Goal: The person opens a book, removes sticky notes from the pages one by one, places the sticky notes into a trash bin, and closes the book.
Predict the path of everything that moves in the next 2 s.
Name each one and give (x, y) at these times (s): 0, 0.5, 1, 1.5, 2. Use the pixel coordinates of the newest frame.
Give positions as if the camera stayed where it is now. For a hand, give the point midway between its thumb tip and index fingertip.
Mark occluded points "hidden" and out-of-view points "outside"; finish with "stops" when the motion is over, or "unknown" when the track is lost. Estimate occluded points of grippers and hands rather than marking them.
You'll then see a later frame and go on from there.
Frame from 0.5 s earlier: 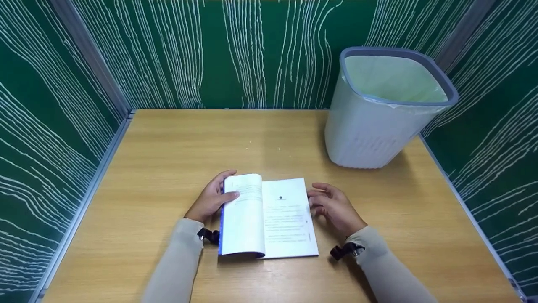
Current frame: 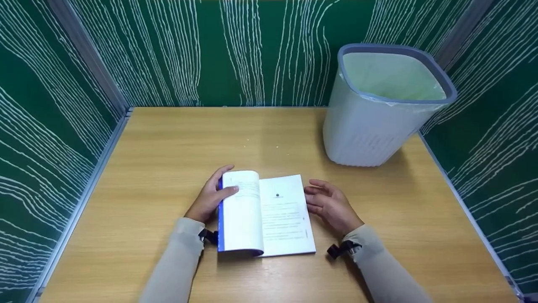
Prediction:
paperback book with blue-purple cover: (266, 215) (276, 213) (282, 218) stops
left hand: (245, 174) (260, 170) (299, 171) (301, 183) (277, 213)

